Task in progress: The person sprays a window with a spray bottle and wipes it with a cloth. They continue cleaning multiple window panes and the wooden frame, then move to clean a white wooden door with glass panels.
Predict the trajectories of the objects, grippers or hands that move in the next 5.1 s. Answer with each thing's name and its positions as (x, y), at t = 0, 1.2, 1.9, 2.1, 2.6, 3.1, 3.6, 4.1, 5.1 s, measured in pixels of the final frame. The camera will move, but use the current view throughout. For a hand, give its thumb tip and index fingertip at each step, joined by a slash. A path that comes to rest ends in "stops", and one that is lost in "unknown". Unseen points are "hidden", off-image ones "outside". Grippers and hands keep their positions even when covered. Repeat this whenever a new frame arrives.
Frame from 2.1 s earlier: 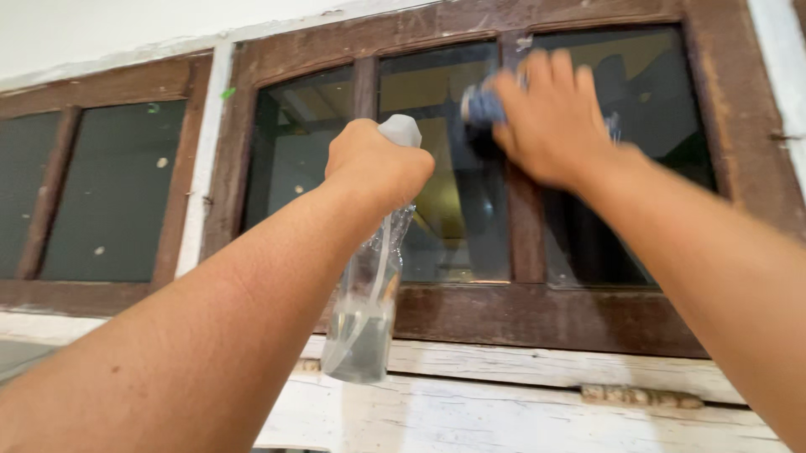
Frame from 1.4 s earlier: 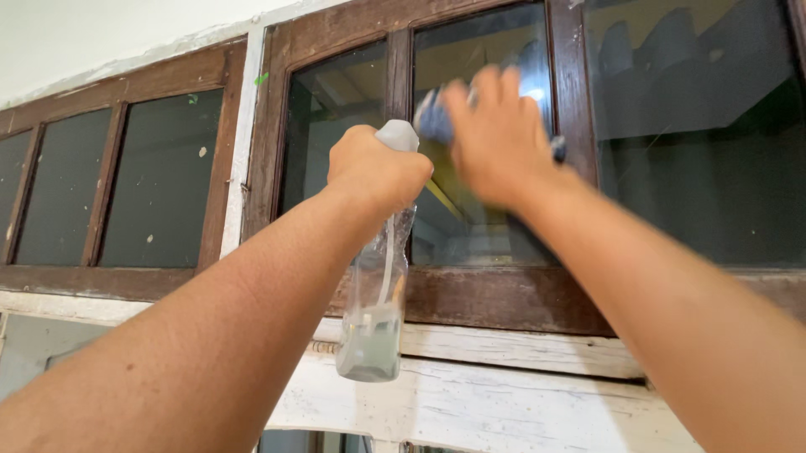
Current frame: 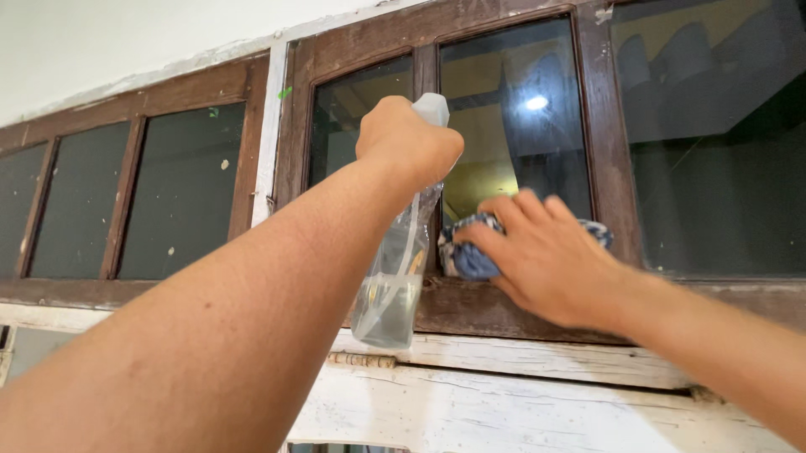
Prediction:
clear plastic spray bottle: (403, 237) (298, 287) (303, 244) (305, 236) (333, 205) (318, 113) (323, 92) (332, 109) (238, 233)
blue patterned cloth: (479, 252) (400, 157) (343, 256) (356, 131) (369, 161) (352, 136) (372, 25) (356, 58) (392, 72)
left hand: (441, 148)/(421, 132) (326, 203)/(316, 188) (324, 161)/(316, 145) (325, 149)/(315, 133) (348, 127)/(332, 115) (328, 145)/(296, 100) (350, 143)/(306, 122) (342, 154)/(308, 122) (318, 163)/(272, 143)
right hand: (499, 283)/(461, 234) (430, 178)/(410, 152) (378, 262)/(341, 236) (382, 146)/(359, 122) (388, 186)/(382, 158) (374, 168)/(356, 134) (393, 45)/(394, 12) (377, 71)/(375, 48) (400, 102)/(405, 61)

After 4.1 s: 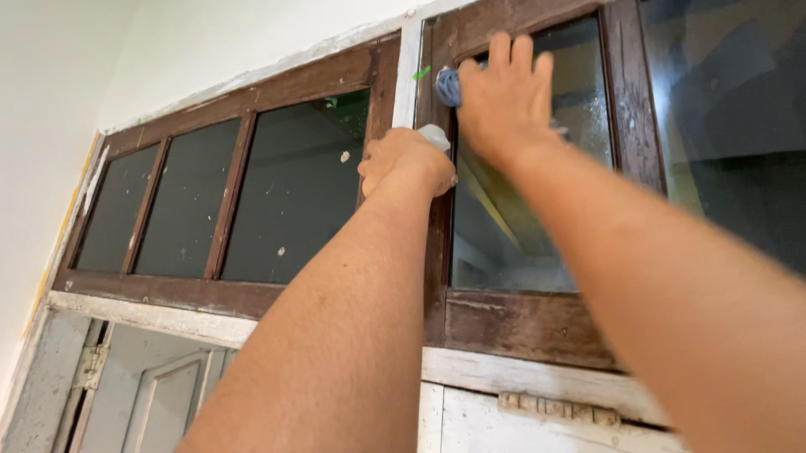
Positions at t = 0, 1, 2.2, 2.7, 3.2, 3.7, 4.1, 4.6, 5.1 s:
clear plastic spray bottle: (433, 137) (333, 264) (394, 186) (392, 186) (386, 182) (377, 184) (381, 180) (328, 266) (390, 171)
blue patterned cloth: (452, 87) (500, 100) (506, 95) (449, 188) (452, 237) (437, 254) (499, 253) (498, 254) (427, 263)
left hand: (444, 182)/(404, 151) (416, 192)/(369, 172) (429, 212)/(374, 196) (425, 211)/(367, 192) (424, 203)/(366, 186) (417, 208)/(358, 191) (412, 206)/(359, 184) (391, 199)/(367, 175) (394, 190)/(377, 189)
right hand: (474, 100)/(472, 77) (506, 130)/(516, 89) (515, 130)/(514, 92) (471, 207)/(443, 173) (479, 258)/(433, 222) (469, 268)/(429, 243) (541, 257)/(484, 238) (536, 260)/(496, 242) (467, 260)/(444, 218)

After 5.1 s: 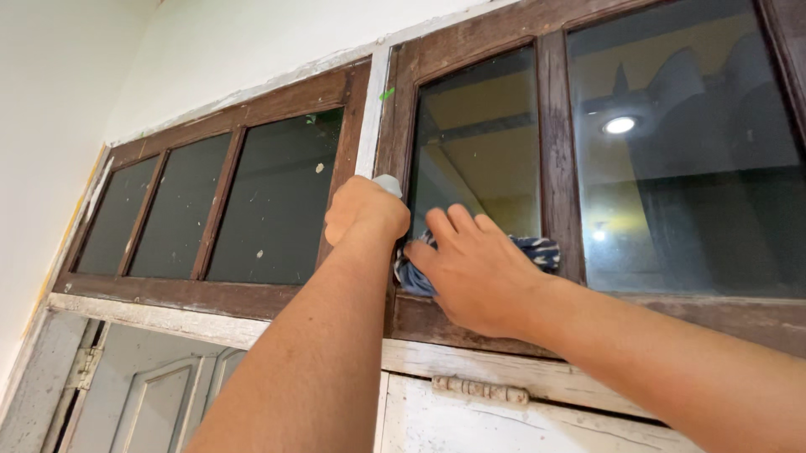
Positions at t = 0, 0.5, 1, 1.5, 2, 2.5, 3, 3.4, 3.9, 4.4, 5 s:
clear plastic spray bottle: (387, 186) (379, 188) (379, 200) (381, 192) (380, 196) (378, 199) (344, 290) (350, 295) (389, 180) stops
blue patterned cloth: (422, 271) (409, 186) (405, 117) (425, 91) (451, 87) (446, 121) (425, 205) (413, 244) (433, 231) (403, 130) (478, 84)
left hand: (390, 204)/(375, 203) (388, 220)/(367, 204) (380, 225)/(363, 211) (391, 228)/(363, 200) (406, 230)/(362, 204) (408, 227)/(362, 207) (389, 234)/(352, 209) (394, 214)/(363, 206) (395, 213)/(370, 194) (389, 213)/(369, 202) (395, 211)/(361, 190)
right hand: (458, 267)/(437, 229) (430, 214)/(418, 175) (418, 135)/(423, 104) (436, 117)/(448, 84) (468, 113)/(463, 81) (464, 147)/(447, 115) (450, 223)/(422, 195) (441, 266)/(413, 234) (458, 247)/(447, 209) (432, 136)/(431, 119) (480, 108)/(519, 86)

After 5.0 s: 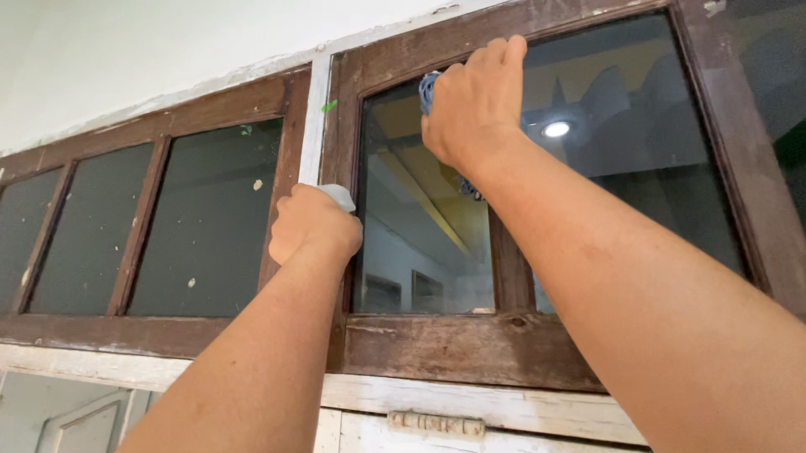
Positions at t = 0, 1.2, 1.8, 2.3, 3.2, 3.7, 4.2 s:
clear plastic spray bottle: (336, 198) (342, 190) (330, 196) (329, 205) (317, 331) (264, 310) (340, 275)
blue patterned cloth: (431, 92) (422, 78) (366, 133) (354, 177) (386, 188) (440, 262) (580, 189)
left hand: (349, 227)/(310, 205) (376, 222)/(332, 208) (364, 224)/(324, 217) (360, 230)/(315, 220) (356, 233)/(302, 221) (337, 239)/(307, 215) (432, 214)/(398, 182)
right hand: (434, 117)/(472, 94) (445, 93)/(433, 61) (373, 158)/(374, 121) (363, 206)/(362, 170) (413, 208)/(395, 177) (463, 275)/(443, 254) (615, 215)/(592, 175)

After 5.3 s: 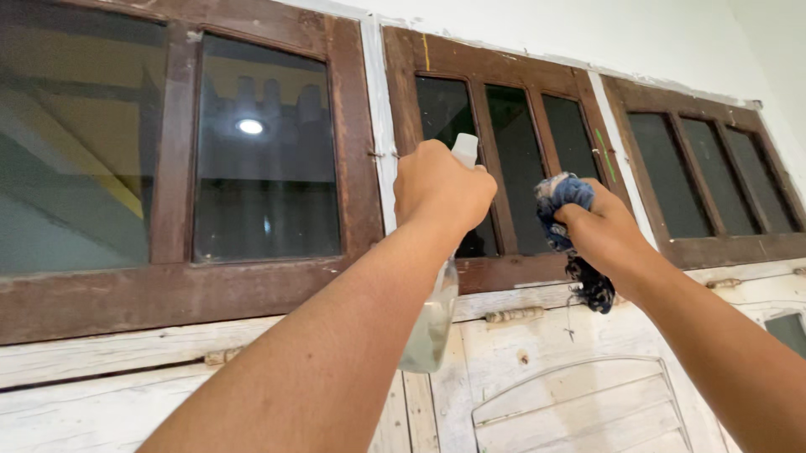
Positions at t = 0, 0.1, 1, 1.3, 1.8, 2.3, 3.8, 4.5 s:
clear plastic spray bottle: (443, 279) (435, 280) (523, 309) (560, 319) (441, 290) (409, 261) (416, 297) (432, 304)
blue patterned cloth: (564, 216) (562, 201) (652, 233) (644, 205) (486, 186) (484, 202) (469, 228) (483, 204)
left hand: (477, 175)/(457, 172) (469, 178)/(451, 176) (549, 223)/(537, 221) (579, 231)/(565, 216) (451, 212)/(427, 201) (424, 187)/(404, 183) (429, 223)/(426, 224) (443, 225)/(437, 222)
right hand: (561, 209)/(554, 198) (559, 200)/(551, 187) (643, 219)/(639, 208) (642, 195)/(646, 171) (486, 189)/(490, 162) (492, 226)/(478, 203) (480, 248)/(462, 225) (489, 213)/(480, 193)

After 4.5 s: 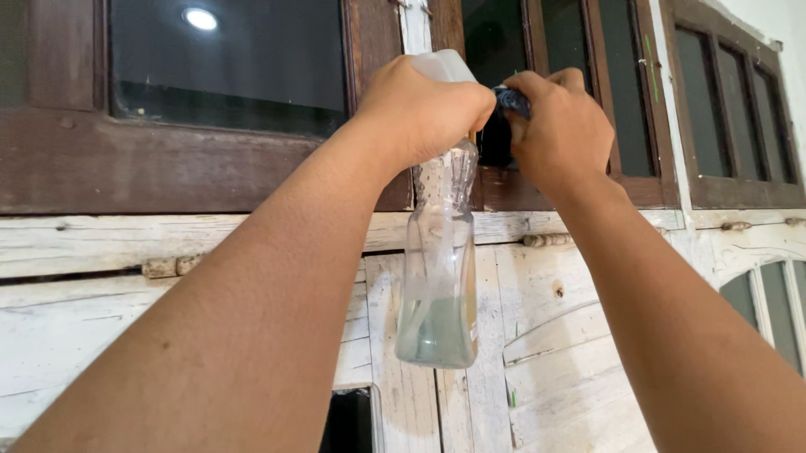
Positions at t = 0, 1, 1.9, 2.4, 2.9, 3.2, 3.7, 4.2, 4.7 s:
clear plastic spray bottle: (441, 220) (439, 229) (432, 218) (429, 203) (401, 184) (370, 121) (370, 83) (375, 89) (378, 111)
blue patterned cloth: (508, 103) (507, 75) (490, 134) (487, 130) (472, 129) (447, 104) outside (446, 83) outside
left hand: (474, 117)/(462, 114) (472, 124)/(457, 119) (460, 112)/(447, 111) (462, 98)/(443, 106) (435, 84)/(418, 87) (405, 8)/(372, 4) outside outside (398, 1)/outside
right hand: (512, 117)/(507, 88) (515, 89)/(517, 60) (499, 155)/(483, 117) (502, 155)/(482, 120) (477, 160)/(459, 118) (463, 130)/(453, 71) outside (454, 115)/(440, 59) outside

